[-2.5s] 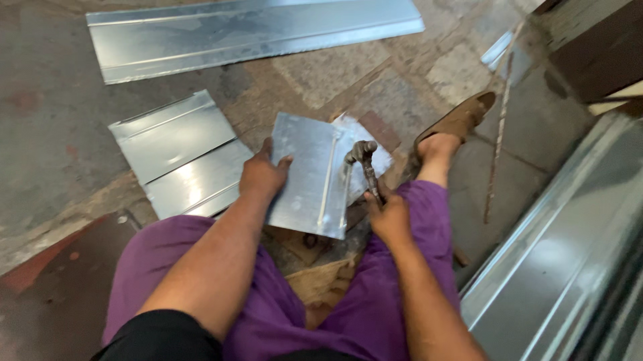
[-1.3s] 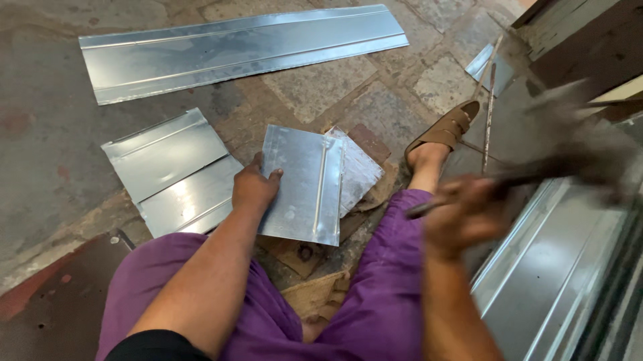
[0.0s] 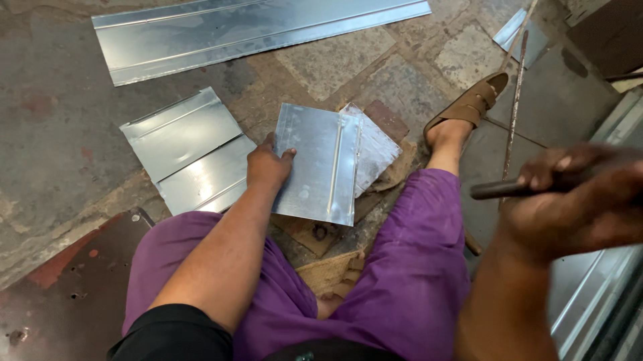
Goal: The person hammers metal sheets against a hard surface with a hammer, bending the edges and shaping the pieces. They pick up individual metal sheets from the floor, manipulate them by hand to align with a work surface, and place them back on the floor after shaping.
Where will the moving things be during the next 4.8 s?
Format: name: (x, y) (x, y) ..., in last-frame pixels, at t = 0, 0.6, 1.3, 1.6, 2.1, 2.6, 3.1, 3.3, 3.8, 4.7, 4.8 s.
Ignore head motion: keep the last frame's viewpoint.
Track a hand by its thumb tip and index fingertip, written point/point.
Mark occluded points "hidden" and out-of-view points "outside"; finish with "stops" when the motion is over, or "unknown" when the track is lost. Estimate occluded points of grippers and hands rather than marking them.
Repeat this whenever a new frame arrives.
ball-peen hammer: (588, 176) (577, 150) (561, 152) (380, 190) (568, 180) (512, 132) (392, 182) (534, 140) (402, 173) (560, 153) (569, 200)
small ribbed metal sheet: (316, 163) (312, 158) (312, 157) (313, 156) (313, 154) (312, 153) (312, 154) (310, 150) (312, 148) (307, 145) (307, 145)
left hand: (293, 150)/(271, 133) (286, 148)/(263, 133) (289, 149)/(263, 131) (289, 151)/(265, 132) (292, 155)/(265, 135) (289, 154)/(272, 148) (291, 154)/(269, 146) (290, 154)/(271, 148) (293, 154)/(269, 141) (288, 152)/(257, 133) (289, 152)/(257, 133)
right hand: (604, 182)/(564, 175) (571, 145)/(545, 159) (544, 159)/(520, 164) (372, 199)/(379, 190) (537, 186)/(513, 175) (492, 156)/(489, 157) (388, 196)/(392, 194) (505, 163)/(499, 166) (395, 188)/(403, 168) (518, 172)/(515, 176) (554, 209)/(541, 203)

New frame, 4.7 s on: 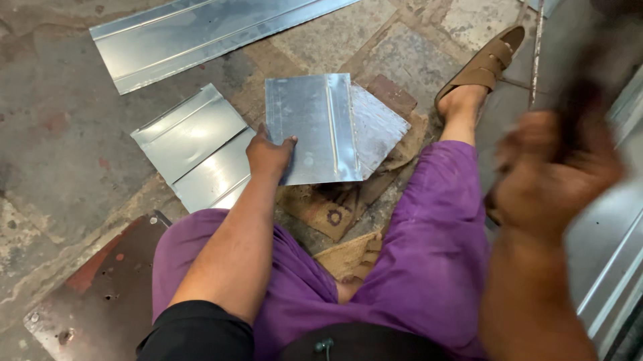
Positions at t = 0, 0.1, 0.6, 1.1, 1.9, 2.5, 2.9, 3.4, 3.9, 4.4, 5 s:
ball-peen hammer: (578, 100) (592, 151) (460, 113) (386, 170) (403, 158) (390, 190) (440, 148) (407, 146) (409, 165) (601, 91) (542, 47)
small ribbed metal sheet: (312, 129) (312, 129) (313, 125) (308, 124) (306, 125) (311, 122) (324, 143) (323, 150) (328, 150) (333, 151) (336, 151)
left hand: (294, 139)/(261, 124) (295, 139)/(261, 125) (295, 135)/(269, 121) (292, 135)/(264, 122) (289, 135)/(259, 123) (291, 133)/(262, 121) (301, 136)/(280, 123) (304, 140)/(283, 121) (304, 143)/(284, 138) (310, 142)/(287, 121) (312, 143)/(289, 123)
right hand: (531, 127)/(530, 133) (575, 163)/(561, 159) (456, 148)/(475, 125) (386, 184)/(391, 165) (405, 179)/(415, 154) (392, 215)/(399, 196) (437, 167)/(445, 151) (405, 161)/(415, 142) (406, 177)/(413, 167) (535, 108)/(510, 117) (502, 90)/(505, 87)

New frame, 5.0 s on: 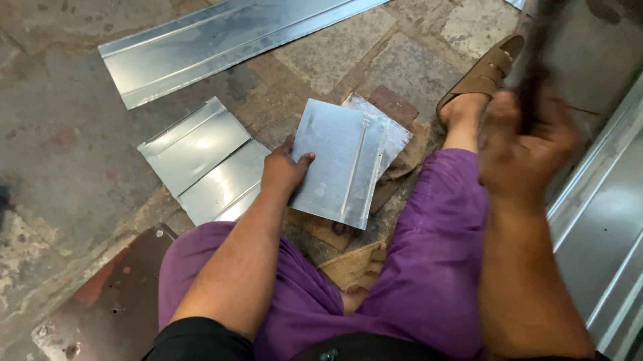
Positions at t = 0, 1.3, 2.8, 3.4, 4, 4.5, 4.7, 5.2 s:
ball-peen hammer: (535, 65) (522, 54) (563, 115) (557, 84) (535, 71) (412, 134) (553, 92) (408, 140)
small ribbed metal sheet: (337, 163) (338, 153) (337, 146) (330, 139) (330, 139) (329, 136) stops
left hand: (312, 156)/(289, 136) (306, 149)/(291, 143) (307, 151)/(290, 144) (308, 149)/(285, 145) (311, 151)/(283, 148) (312, 149)/(289, 146) (312, 150)/(290, 149) (305, 149)/(281, 145)
right hand: (498, 106)/(500, 102) (492, 94)/(492, 107) (517, 135)/(513, 128) (512, 115)/(511, 110) (497, 113)/(490, 126) (407, 151)/(414, 143) (515, 130)/(501, 135) (409, 158)/(418, 150)

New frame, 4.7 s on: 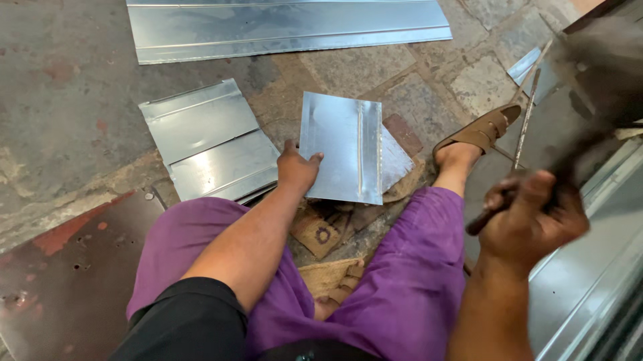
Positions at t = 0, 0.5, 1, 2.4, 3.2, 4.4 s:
ball-peen hammer: (568, 160) (421, 169) (388, 191) (384, 243) (378, 220) (393, 244)
small ribbed metal sheet: (341, 147) (336, 146) (339, 143) (338, 146) (331, 142) (334, 173)
left hand: (320, 155)/(299, 147) (314, 152)/(292, 142) (316, 149)/(297, 142) (315, 148)/(295, 140) (311, 148)/(290, 145) (299, 160)/(290, 160)
right hand: (529, 184)/(510, 186) (418, 185)/(427, 181) (388, 210)/(394, 205) (385, 255)/(382, 246) (380, 241)/(393, 218) (385, 241)/(389, 252)

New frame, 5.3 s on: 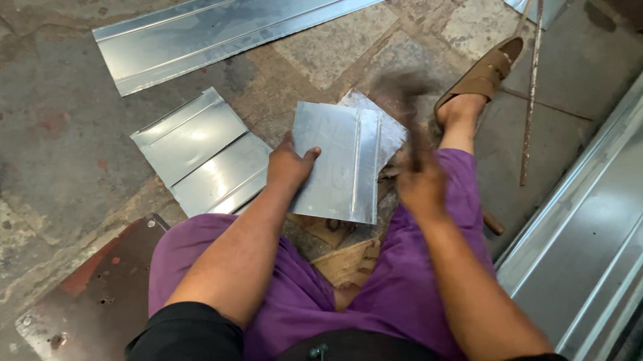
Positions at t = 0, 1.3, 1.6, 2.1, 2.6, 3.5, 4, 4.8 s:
ball-peen hammer: (413, 135) (444, 136) (438, 104) (389, 156) (465, 147) (404, 143) (383, 166) (381, 160)
small ribbed metal sheet: (335, 162) (334, 157) (331, 160) (333, 157) (331, 153) (328, 148) (329, 148) (323, 144)
left hand: (318, 151)/(289, 134) (314, 145)/(293, 136) (310, 146)/(290, 136) (309, 143)/(287, 141) (305, 142)/(284, 142) (307, 142)/(279, 141) (307, 143)/(280, 141) (299, 139)/(269, 137)
right hand: (403, 157)/(409, 138) (422, 150)/(424, 150) (434, 140)/(438, 134) (388, 178)/(397, 161) (431, 166)/(425, 169) (398, 167)/(405, 156) (384, 189)/(387, 162) (389, 187)/(395, 168)

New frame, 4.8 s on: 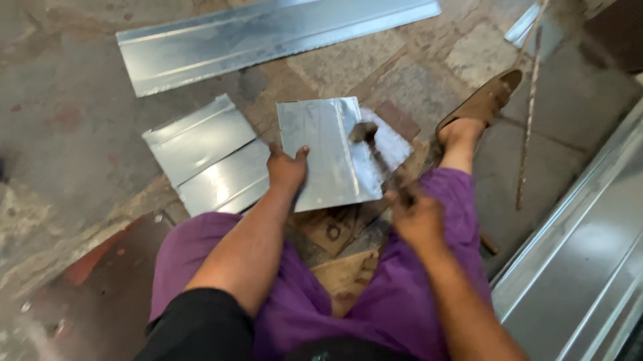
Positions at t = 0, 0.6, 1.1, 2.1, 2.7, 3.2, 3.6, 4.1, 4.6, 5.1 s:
ball-peen hammer: (384, 168) (380, 183) (485, 181) (392, 196) (399, 199) (399, 183) (398, 187) stops
small ribbed metal sheet: (328, 153) (326, 145) (326, 146) (317, 143) (297, 149) (131, 93) outside outside outside hidden
left hand: (305, 147)/(276, 143) (314, 150)/(272, 144) (310, 148)/(272, 143) (304, 145)/(270, 140) (267, 144)/(266, 150) (19, 142)/(48, 149) outside (203, 130)/(204, 137) (244, 155)/(242, 146) (251, 142)/(250, 140)
right hand: (390, 195)/(397, 177) (386, 197)/(394, 179) (434, 196)/(445, 179) (396, 221)/(400, 205) (395, 214)/(406, 191) (401, 198)/(396, 193) unknown

